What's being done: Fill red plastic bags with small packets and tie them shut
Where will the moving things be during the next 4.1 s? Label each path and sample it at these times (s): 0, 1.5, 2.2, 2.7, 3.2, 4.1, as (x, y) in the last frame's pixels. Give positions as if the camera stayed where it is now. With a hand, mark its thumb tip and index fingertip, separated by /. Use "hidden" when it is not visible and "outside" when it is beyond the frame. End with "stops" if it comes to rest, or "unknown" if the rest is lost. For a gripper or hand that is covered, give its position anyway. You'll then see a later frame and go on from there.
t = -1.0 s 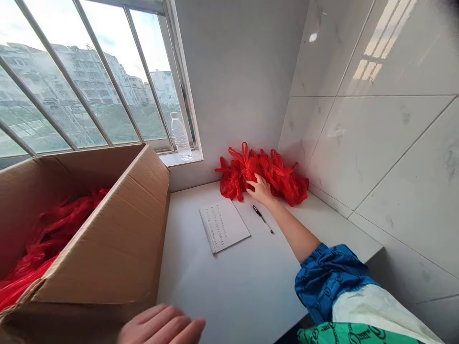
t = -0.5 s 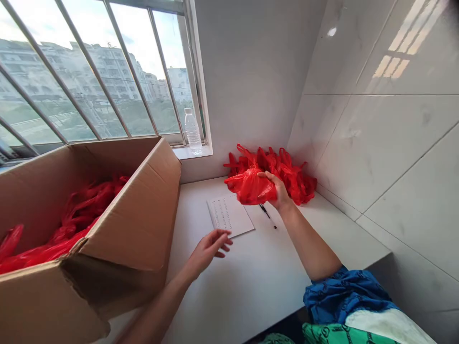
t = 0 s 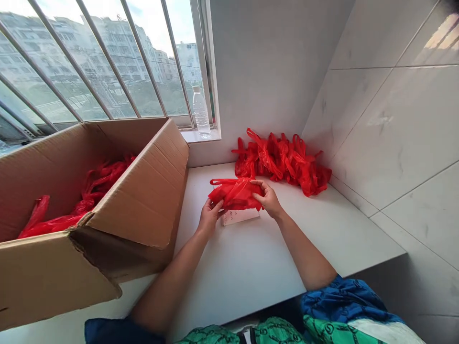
filled red plastic bag: (237, 194) (234, 205) (235, 211) (237, 214) (236, 219) (236, 220)
left hand: (224, 201)/(220, 195) (220, 199)/(221, 193) (227, 204)/(222, 195) (233, 202)/(236, 194) (233, 209)/(234, 196) unknown
right hand: (252, 196)/(252, 184) (245, 199)/(243, 195) (251, 203)/(247, 195) (242, 200)/(240, 190) (232, 208)/(235, 195) (232, 209)/(235, 196)

